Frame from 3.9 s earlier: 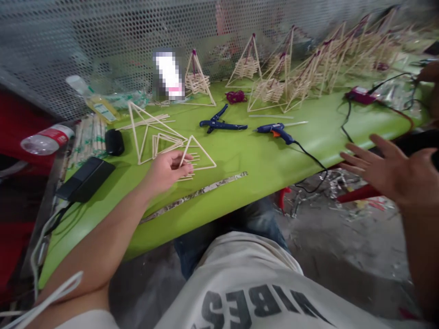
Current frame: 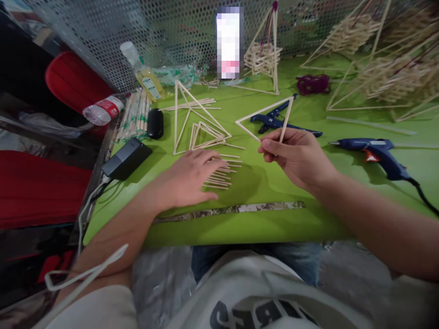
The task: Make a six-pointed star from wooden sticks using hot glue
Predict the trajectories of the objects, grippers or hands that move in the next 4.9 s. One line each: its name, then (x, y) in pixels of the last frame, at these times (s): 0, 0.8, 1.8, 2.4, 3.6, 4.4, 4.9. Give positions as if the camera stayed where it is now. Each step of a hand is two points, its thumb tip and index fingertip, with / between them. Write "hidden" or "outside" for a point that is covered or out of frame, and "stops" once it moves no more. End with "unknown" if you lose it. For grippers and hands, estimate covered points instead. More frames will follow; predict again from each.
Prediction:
small wooden stick triangle: (269, 122) (284, 109) (292, 103) (307, 91) (320, 81) (272, 120) (243, 168)
bunch of short wooden sticks: (222, 172) (233, 152) hidden (241, 146) (238, 109) stops
left hand: (216, 196)/(222, 171) (228, 158)/(228, 143) unknown
right hand: (258, 144)/(263, 143) (266, 132)/(270, 132) (272, 120)/(276, 125) (283, 108)/(288, 114) (290, 100)/(298, 105) (264, 138)/(269, 129) (253, 165)/(255, 157)

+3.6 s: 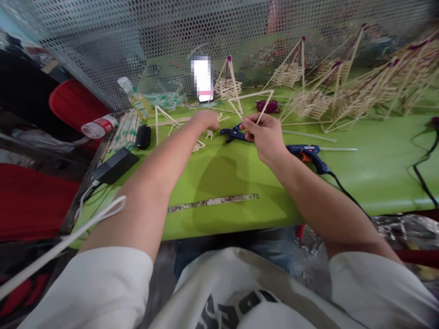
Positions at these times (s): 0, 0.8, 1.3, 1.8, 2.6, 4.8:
small wooden stick triangle: (254, 107) (226, 132) (214, 170) stops
small wooden stick triangle: hidden (185, 145) (178, 148) (217, 167) (215, 171) (213, 168)
left hand: (218, 129)/(213, 123) (182, 155)/(182, 157) (184, 154)/(184, 158) (209, 174)/(210, 179) (201, 173)/(208, 169) (176, 242)/(178, 227)
right hand: (238, 119)/(245, 122) (224, 145)/(229, 139) (221, 168)/(226, 162) (228, 161)/(227, 163) (223, 164)/(219, 169) (229, 159)/(222, 161)

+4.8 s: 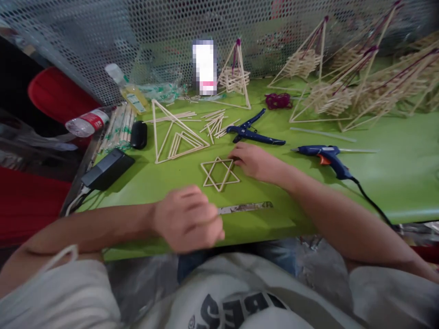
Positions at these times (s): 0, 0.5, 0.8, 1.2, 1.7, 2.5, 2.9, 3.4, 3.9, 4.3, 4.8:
small wooden stick triangle: (218, 171) (218, 172) (218, 175) (218, 179) stops
blue hot glue gun: (324, 154) (324, 154) (324, 154) (324, 154) (324, 154) (324, 154) (323, 153) (253, 144) (240, 147) (239, 177) (236, 182)
left hand: (182, 263)/(184, 244) (206, 187)/(208, 187) (205, 189)/(206, 190) (207, 194)/(206, 197) (204, 193)/(208, 189) (199, 178)/(210, 176) (200, 178)/(211, 170) (200, 179)/(209, 173) (199, 181)/(206, 178) (204, 189)/(207, 187) (210, 194)/(212, 179)
right hand: (237, 161)/(228, 163) (235, 162)/(229, 169) (234, 165)/(228, 172) (232, 170)/(228, 177) (234, 170)/(228, 177) (339, 160)/(353, 144) (333, 163)/(334, 167) (253, 160)/(254, 160) (248, 165)/(246, 167) (238, 192)/(240, 182) (237, 198)/(244, 186)

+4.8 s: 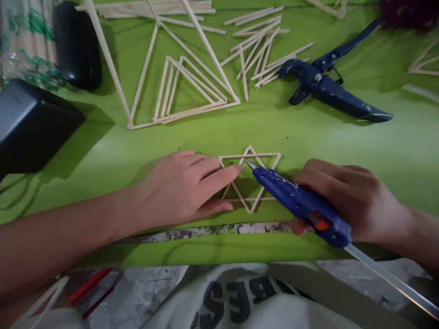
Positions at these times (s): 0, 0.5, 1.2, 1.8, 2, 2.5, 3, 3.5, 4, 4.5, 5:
blue hot glue gun: (305, 206) (301, 204) (299, 205) (303, 206) (305, 204) (298, 206) (296, 204) stops
right hand: (287, 222)/(295, 195) (281, 216)/(294, 195) (279, 218)/(295, 197) (280, 216)/(296, 193) (280, 213)/(299, 186) (280, 215)/(296, 197) (282, 200)/(302, 197) (285, 195)/(303, 198) (285, 198)/(305, 198) stops

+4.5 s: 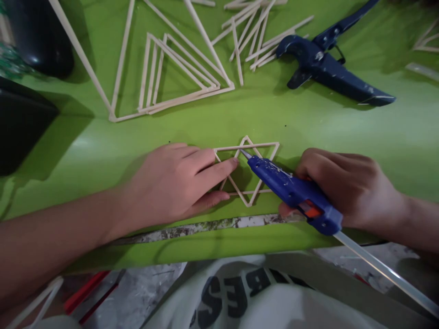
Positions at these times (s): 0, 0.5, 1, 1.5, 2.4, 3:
right hand: (283, 191)/(306, 189) (282, 191)/(307, 190) (283, 188)/(307, 190) (291, 182)/(307, 190) (292, 180)/(307, 190) (295, 177)/(308, 192)

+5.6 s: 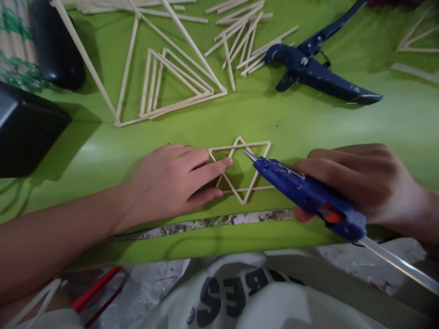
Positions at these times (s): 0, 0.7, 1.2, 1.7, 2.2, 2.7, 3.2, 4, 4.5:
blue hot glue gun: (312, 196) (305, 193) (310, 188) (301, 187) stops
right hand: (288, 209)/(291, 177) (297, 177)/(308, 184) (292, 186)/(315, 175) (290, 206)/(298, 175) (285, 202)/(305, 180) (289, 209)/(308, 181) (286, 204)/(310, 181) (290, 186)/(317, 185) (288, 205)/(320, 186)

